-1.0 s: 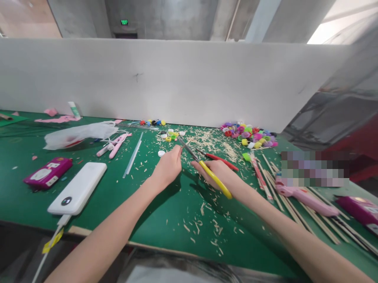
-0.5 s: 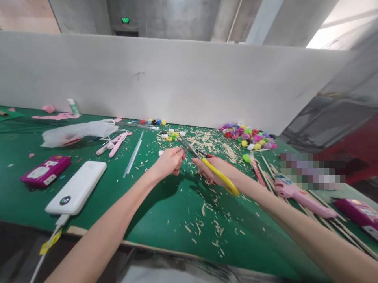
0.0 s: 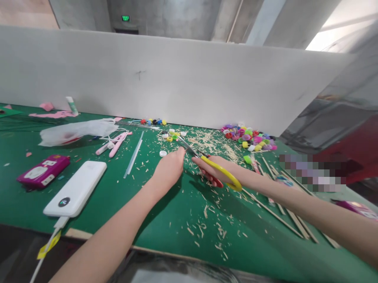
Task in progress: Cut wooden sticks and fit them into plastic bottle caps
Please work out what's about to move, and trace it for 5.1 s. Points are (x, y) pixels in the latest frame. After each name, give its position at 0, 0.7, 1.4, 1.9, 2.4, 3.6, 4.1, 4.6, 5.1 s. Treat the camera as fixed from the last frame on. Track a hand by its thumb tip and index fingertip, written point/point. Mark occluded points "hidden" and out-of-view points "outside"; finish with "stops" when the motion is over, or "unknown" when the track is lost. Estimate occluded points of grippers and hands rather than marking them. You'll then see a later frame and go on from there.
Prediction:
scissors with red and yellow handles: (210, 164) (211, 165) (209, 166) (212, 166) (209, 165) hidden (221, 157) stops
short wooden stick: (186, 151) (188, 154) (187, 156) (190, 156) (193, 157) (192, 166) stops
left hand: (179, 157)/(183, 160) (186, 153)/(187, 161) (186, 155)/(187, 165) (187, 156)/(188, 165) (189, 159)/(191, 167) (185, 179)/(189, 178) (187, 178)/(186, 177) (189, 173)/(186, 175) (175, 150)/(173, 152)
right hand: (189, 160)/(209, 179) (189, 160)/(213, 180) (193, 163)/(211, 183) (192, 161)/(213, 184) (191, 155)/(209, 176) (158, 123)/(157, 127) (146, 126)/(144, 128) (149, 124)/(149, 126) (188, 140)/(190, 139)

